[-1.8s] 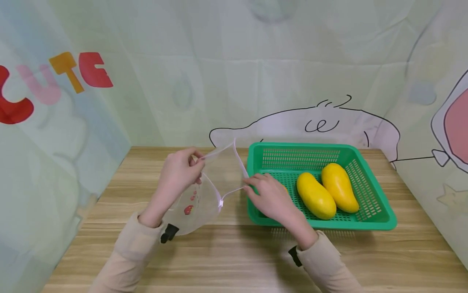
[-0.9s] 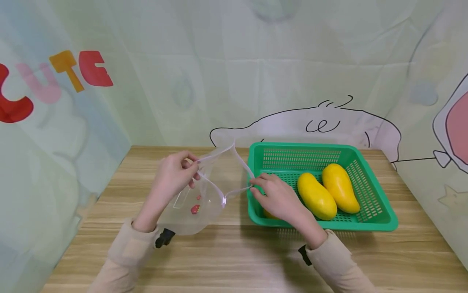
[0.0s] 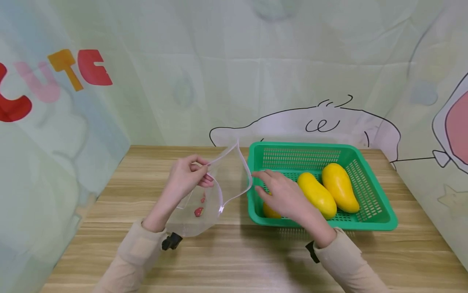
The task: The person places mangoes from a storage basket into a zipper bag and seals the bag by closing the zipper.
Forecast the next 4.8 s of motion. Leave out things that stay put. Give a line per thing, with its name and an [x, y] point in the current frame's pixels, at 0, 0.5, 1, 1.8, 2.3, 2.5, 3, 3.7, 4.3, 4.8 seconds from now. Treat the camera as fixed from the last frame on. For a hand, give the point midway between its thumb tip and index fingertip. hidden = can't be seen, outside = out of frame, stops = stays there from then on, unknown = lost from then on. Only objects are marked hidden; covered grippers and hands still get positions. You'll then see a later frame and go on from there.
right hand: [244, 181] [257, 186] [265, 183] [261, 196] [262, 198] [263, 200] [264, 203] [264, 204] [267, 201] [264, 195]

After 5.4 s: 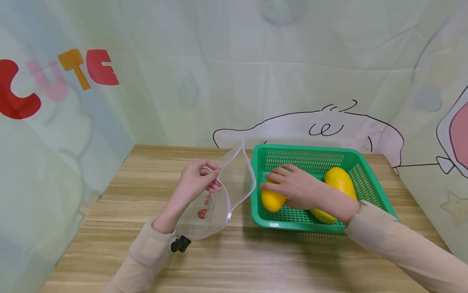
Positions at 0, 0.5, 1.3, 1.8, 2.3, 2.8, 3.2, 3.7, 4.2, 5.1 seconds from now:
small yellow mango: [274, 195] [275, 194] [263, 191] [253, 187] [248, 182] [241, 184] [239, 186] [212, 210] stops
right hand: [264, 193] [263, 192] [252, 187] [240, 186] [237, 180] [230, 179] [230, 182] [238, 188] [250, 175] [277, 177]

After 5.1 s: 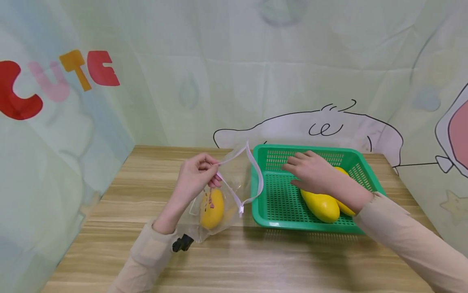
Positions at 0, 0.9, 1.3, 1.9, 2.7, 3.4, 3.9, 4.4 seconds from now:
right hand: [278, 176] [289, 187] [290, 189] [292, 189] stops

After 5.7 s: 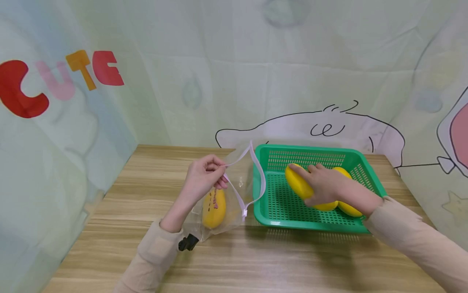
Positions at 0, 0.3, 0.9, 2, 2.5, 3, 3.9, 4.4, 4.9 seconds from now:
large bright yellow mango: [310, 188] [306, 185] [296, 185] [269, 185] [260, 182] [253, 183] [241, 191] [237, 192] [237, 190]
right hand: [288, 183] [286, 179] [278, 179] [253, 181] [242, 174] [237, 174] [234, 190] [237, 186] [242, 185]

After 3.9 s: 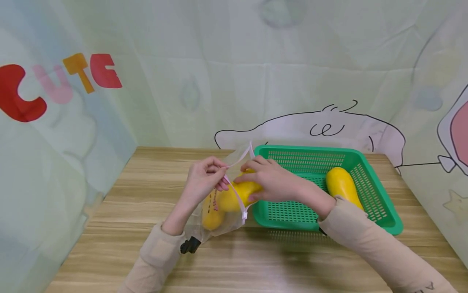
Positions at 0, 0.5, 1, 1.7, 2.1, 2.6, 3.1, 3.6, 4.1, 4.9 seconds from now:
large bright yellow mango: [240, 193] [236, 194] [235, 192] [226, 196] stops
right hand: [233, 191] [236, 187] [241, 187] [242, 190] [259, 184] [282, 180] [299, 174] [309, 173] [312, 175] [317, 175]

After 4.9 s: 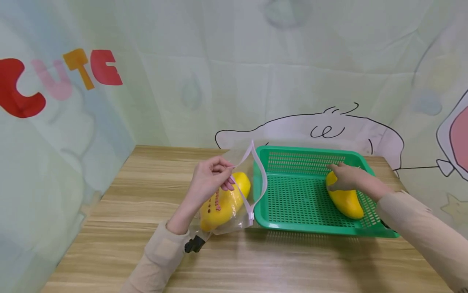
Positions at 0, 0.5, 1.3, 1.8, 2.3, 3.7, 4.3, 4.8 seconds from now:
large golden yellow mango: [344, 195] [345, 194] [343, 194] [342, 194] [343, 195] [333, 195] [324, 191] [313, 188]
right hand: [317, 177] [320, 176] [319, 181] [318, 181] [318, 181] [310, 179] [301, 177] [293, 175]

